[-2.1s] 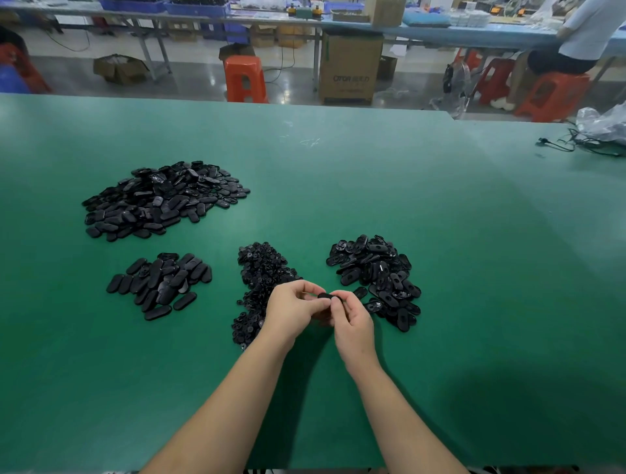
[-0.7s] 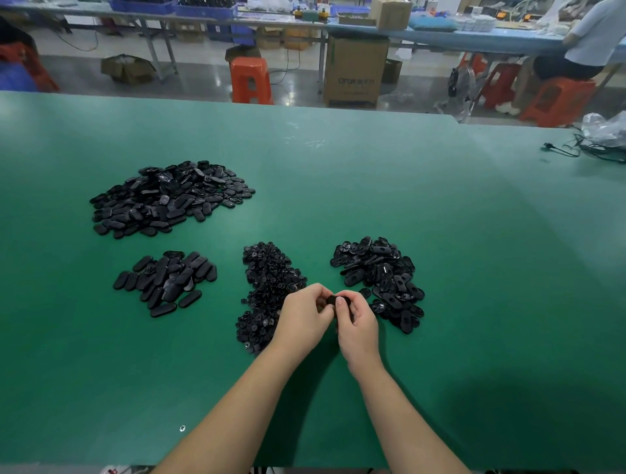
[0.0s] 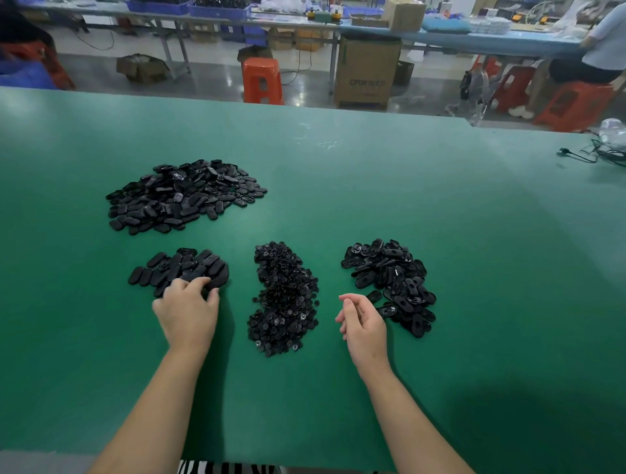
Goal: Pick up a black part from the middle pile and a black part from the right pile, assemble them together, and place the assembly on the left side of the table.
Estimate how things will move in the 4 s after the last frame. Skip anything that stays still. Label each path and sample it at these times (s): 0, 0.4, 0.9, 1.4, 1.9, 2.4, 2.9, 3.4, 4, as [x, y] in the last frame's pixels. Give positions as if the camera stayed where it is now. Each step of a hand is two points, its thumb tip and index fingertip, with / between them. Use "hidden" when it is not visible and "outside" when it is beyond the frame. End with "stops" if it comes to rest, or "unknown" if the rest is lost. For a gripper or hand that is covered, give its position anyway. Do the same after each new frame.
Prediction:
black oval plastic shell: [374, 296] [374, 296] [374, 296] [374, 296] [347, 313] [345, 312] [344, 300] [336, 302] [346, 302]
small black plastic button: hidden hidden hidden hidden hidden hidden hidden [246, 292] [296, 284]
left hand: [211, 289]/[202, 282] [226, 286]/[223, 277] [246, 297]/[249, 291] [248, 295]/[250, 295] [251, 296]/[251, 298] [247, 294]/[248, 297] [250, 297]/[250, 299] [246, 297]/[250, 291] [294, 287]/[299, 285]
right hand: [347, 302]/[338, 300] [344, 305]/[336, 302] [337, 318]/[336, 311] [338, 323]/[345, 301] [350, 317]/[344, 299] [343, 314]/[344, 298] [337, 302]/[339, 301] [337, 311]/[342, 291] [346, 310]/[345, 307]

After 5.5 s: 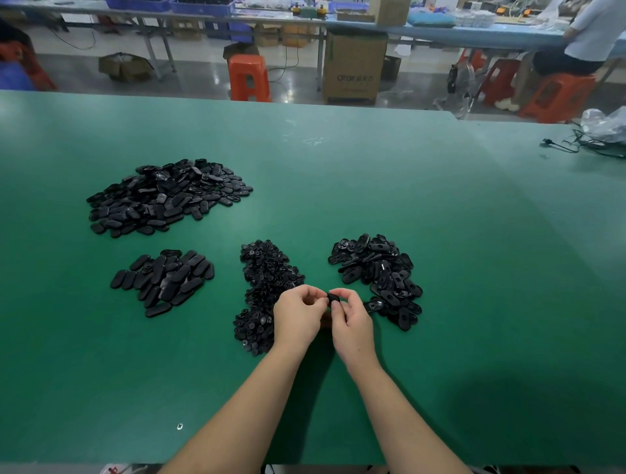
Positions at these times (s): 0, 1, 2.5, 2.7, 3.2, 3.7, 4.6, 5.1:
black oval plastic shell: [334, 298] [334, 298] [264, 282] [179, 275] [180, 269] [182, 274] stops
black oval plastic shell: [375, 305] [375, 305] [375, 305] [375, 305] [375, 305] [375, 305] [335, 315] [334, 308]
left hand: [324, 299]/[326, 299] [327, 301]/[328, 301] [260, 291]/[257, 280] [182, 276]/[172, 270] [181, 265]/[183, 261] [231, 290]/[235, 287] [229, 290]/[235, 289] [236, 293]/[245, 288]
right hand: [335, 304]/[329, 296] [338, 301]/[333, 300] [335, 299]/[330, 295] [332, 300]/[325, 300] [328, 302]/[321, 310] [320, 309]/[318, 318] [337, 321]/[331, 304] [336, 307]/[338, 308]

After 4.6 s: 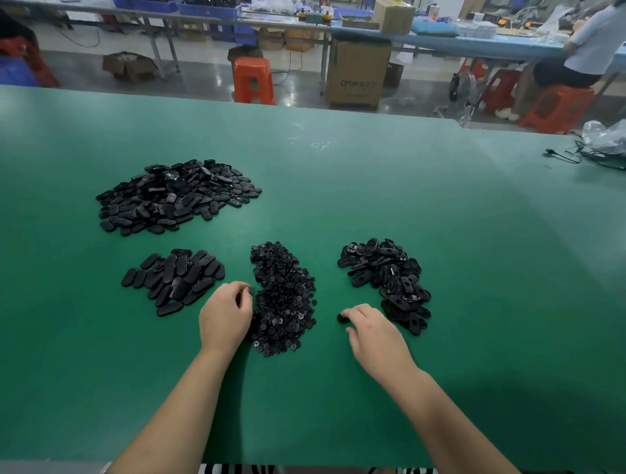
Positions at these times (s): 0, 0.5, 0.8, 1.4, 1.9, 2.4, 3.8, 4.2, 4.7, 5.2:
black oval plastic shell: [344, 318] [344, 311] [337, 302] [339, 305] [343, 306] [342, 306] [343, 304] [347, 301] [349, 301] [352, 302]
small black plastic button: hidden hidden hidden hidden [249, 287] [301, 272] [333, 298] hidden hidden hidden
left hand: [241, 291]/[246, 289] [247, 294]/[257, 289] [245, 296]/[257, 290] [245, 292]/[245, 290] [246, 288]/[247, 292] [301, 279]/[302, 264] [329, 298]/[331, 300] [339, 299]/[342, 302] [348, 302]/[344, 299] [344, 302]/[346, 306]
right hand: [348, 323]/[342, 307] [347, 310]/[348, 311] [337, 307]/[341, 287] [346, 303]/[340, 298] [353, 306]/[344, 304] [351, 307]/[346, 305] [352, 305]/[341, 298] [351, 307]/[343, 301] [356, 308]/[346, 303] [353, 307]/[347, 303]

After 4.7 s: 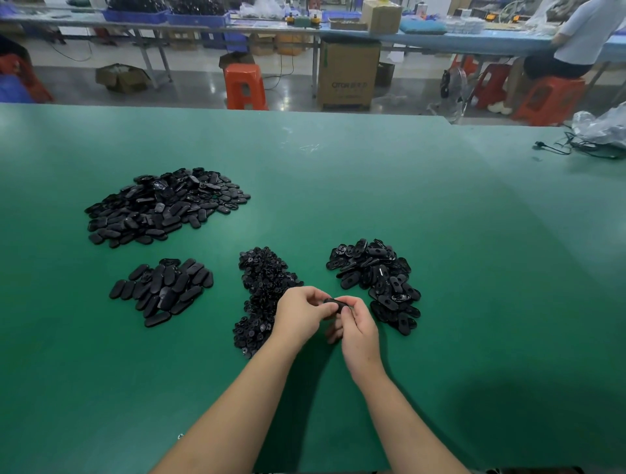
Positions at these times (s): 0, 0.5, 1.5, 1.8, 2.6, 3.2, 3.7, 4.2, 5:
black oval plastic shell: [336, 304] [339, 305] [311, 295] [184, 278] [180, 282] stops
black oval plastic shell: hidden hidden [349, 281] [349, 281] [349, 281] [342, 293] [338, 301] [332, 295] [323, 307]
left hand: [335, 305]/[330, 301] [331, 305]/[333, 309] [306, 298]/[306, 287] [189, 281]/[180, 275] [236, 295]/[241, 293] [231, 304]/[248, 304] [240, 301]/[244, 301] [239, 298]/[241, 300] [237, 296]/[238, 299]
right hand: [344, 311]/[333, 306] [341, 310]/[334, 306] [341, 304]/[333, 300] [335, 306]/[328, 306] [333, 311]/[326, 309] [340, 291]/[340, 282] [342, 301]/[342, 293] [335, 302]/[333, 288] [324, 311]/[319, 312]

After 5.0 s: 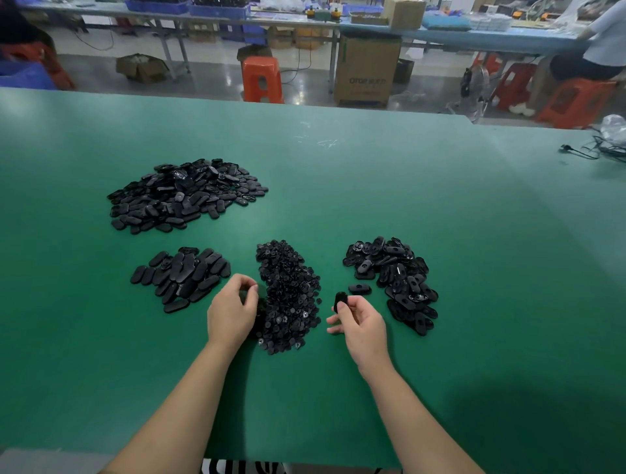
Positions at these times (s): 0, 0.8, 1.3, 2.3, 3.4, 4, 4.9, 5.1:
small black plastic button: [256, 285] [304, 275] [311, 280] [339, 298] hidden hidden hidden hidden
left hand: [254, 287]/[255, 290] [302, 277]/[305, 271] [307, 282]/[313, 278] [338, 297]/[338, 303] [341, 299]/[338, 302] [335, 304]/[336, 306] [336, 302]/[338, 303] [337, 301]/[340, 283]
right hand: [340, 307]/[335, 307] [344, 304]/[343, 301] [343, 304]/[349, 284] [349, 303]/[345, 296] [345, 302]/[341, 300] stops

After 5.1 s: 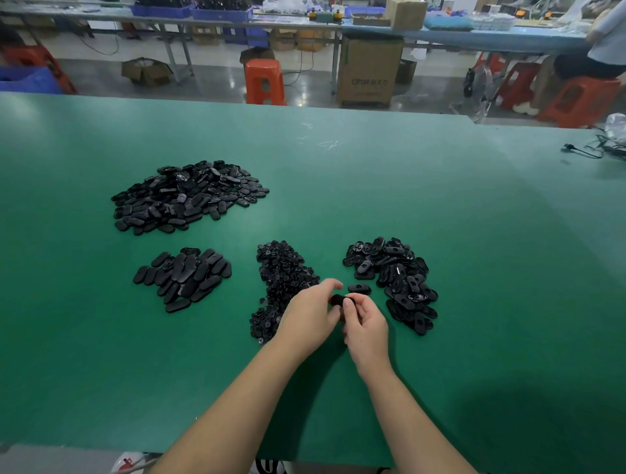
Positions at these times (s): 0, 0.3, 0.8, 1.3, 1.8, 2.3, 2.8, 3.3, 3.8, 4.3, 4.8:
black oval plastic shell: [340, 300] [319, 292] [172, 273] [163, 277] stops
black oval plastic shell: hidden hidden hidden hidden hidden [367, 281] [344, 283] [340, 290] [337, 301] [342, 297] [342, 298]
small black plastic button: hidden hidden hidden hidden hidden hidden [257, 288] [259, 288] [253, 289] [274, 280] [333, 293]
left hand: [337, 301]/[339, 283] [312, 298]/[318, 284] [180, 273]/[170, 267] [251, 281]/[253, 283] [260, 291]/[261, 291] [260, 292]/[261, 294] [253, 289]/[253, 293] [255, 289]/[257, 294] [249, 296]/[252, 292] [272, 285]/[277, 280] [331, 296]/[334, 295]
right hand: [346, 301]/[341, 301] [347, 300]/[342, 293] [343, 305]/[335, 302] [342, 307]/[334, 304] [351, 290]/[346, 287] [362, 289]/[365, 279] [341, 292]/[348, 284] [337, 300]/[343, 287] [336, 307]/[335, 301] [345, 303]/[338, 302] [354, 300]/[340, 314]

